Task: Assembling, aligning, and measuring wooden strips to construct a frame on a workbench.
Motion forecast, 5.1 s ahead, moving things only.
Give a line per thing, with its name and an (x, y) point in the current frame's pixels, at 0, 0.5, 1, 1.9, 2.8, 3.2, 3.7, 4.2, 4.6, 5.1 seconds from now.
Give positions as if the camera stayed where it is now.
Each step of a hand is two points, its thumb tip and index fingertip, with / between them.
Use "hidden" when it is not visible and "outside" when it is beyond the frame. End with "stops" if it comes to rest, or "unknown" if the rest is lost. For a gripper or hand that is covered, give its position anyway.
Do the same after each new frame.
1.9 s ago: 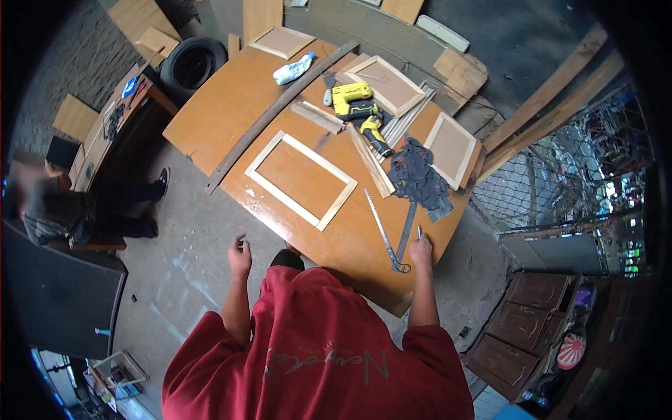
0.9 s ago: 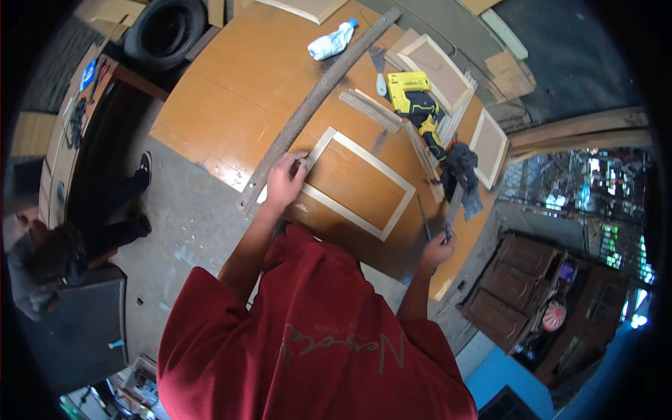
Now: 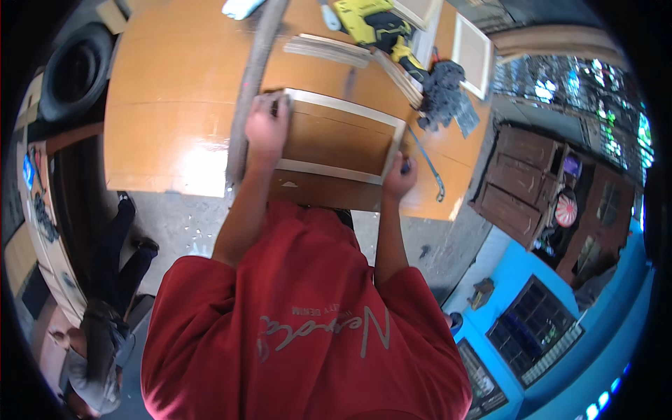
steel ruler: (422, 153) (415, 119) (414, 121) (327, 81) (325, 88) (325, 91) (322, 93) (363, 56) (416, 94) (401, 106)
blue pen: (405, 166) (408, 135) (407, 134) (340, 92) (337, 97) (338, 101) (337, 103) (374, 77) (420, 120) (406, 131)
right hand: (400, 154)/(399, 157) (400, 127)/(403, 132) (395, 125)/(401, 132) (333, 90)/(338, 85) (336, 96)/(331, 88) (338, 98)/(330, 90) (338, 100)/(328, 92) (371, 76)/(367, 67) (415, 111)/(415, 106) (400, 122)/(401, 120)

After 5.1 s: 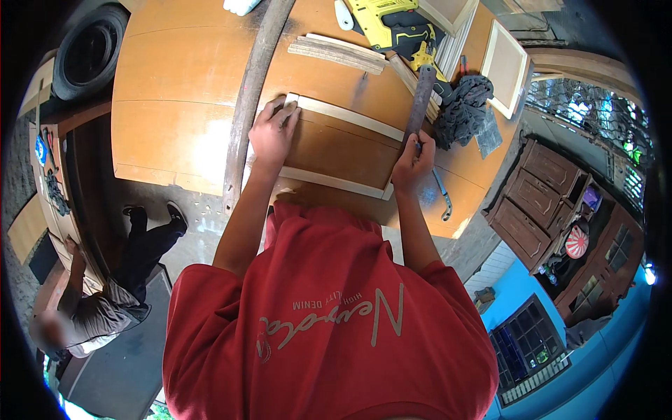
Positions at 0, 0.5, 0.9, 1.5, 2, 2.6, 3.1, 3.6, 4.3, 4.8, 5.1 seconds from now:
steel ruler: (416, 119) (366, 102) (344, 79) (320, 90) (316, 95) (317, 96) (354, 95) (409, 161) (421, 179) hidden hidden
blue pen: (417, 147) (375, 122) (352, 92) (328, 101) (328, 109) (325, 110) (331, 103) (412, 164) (398, 140) (393, 126) (394, 125)
right hand: (412, 137)/(413, 134) (365, 117)/(369, 105) (351, 93)/(349, 82) (333, 98)/(325, 88) (336, 106)/(322, 95) (333, 106)/(320, 95) (340, 99)/(328, 87) (407, 162)/(407, 156) (395, 141)/(403, 127) (393, 131)/(393, 118) (395, 128)/(393, 116)

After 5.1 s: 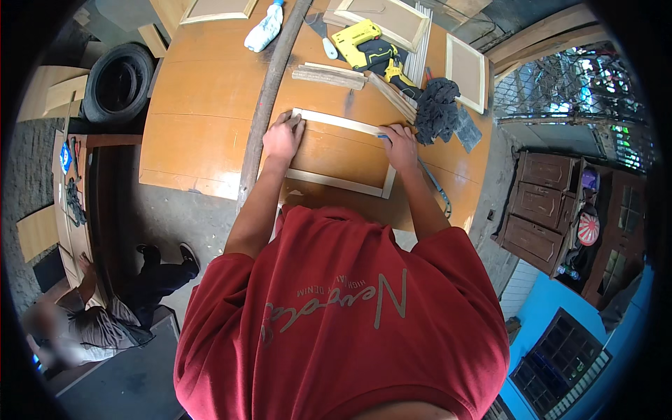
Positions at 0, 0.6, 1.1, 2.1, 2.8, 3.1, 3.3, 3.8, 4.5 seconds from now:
steel ruler: hidden hidden (418, 183) hidden hidden hidden (411, 176) (414, 175) (359, 128)
blue pen: (383, 136) (404, 144) (401, 139) (400, 140) (393, 138) (410, 145) (430, 169) (423, 189) hidden
left hand: (302, 123)/(298, 118) (304, 114)/(295, 116) (302, 114)/(292, 116) (303, 114)/(295, 116) (302, 113)/(295, 114) (303, 112)/(292, 115) (301, 111)/(291, 112) (300, 118)/(296, 114) (334, 86)/(345, 104)
right hand: (385, 139)/(381, 128) (395, 144)/(405, 134) (390, 140)/(400, 132) (391, 141)/(396, 131) (388, 139)/(394, 131) (407, 145)/(413, 139) (425, 168)/(432, 167) (416, 189)/(423, 184) (371, 138)/(362, 130)

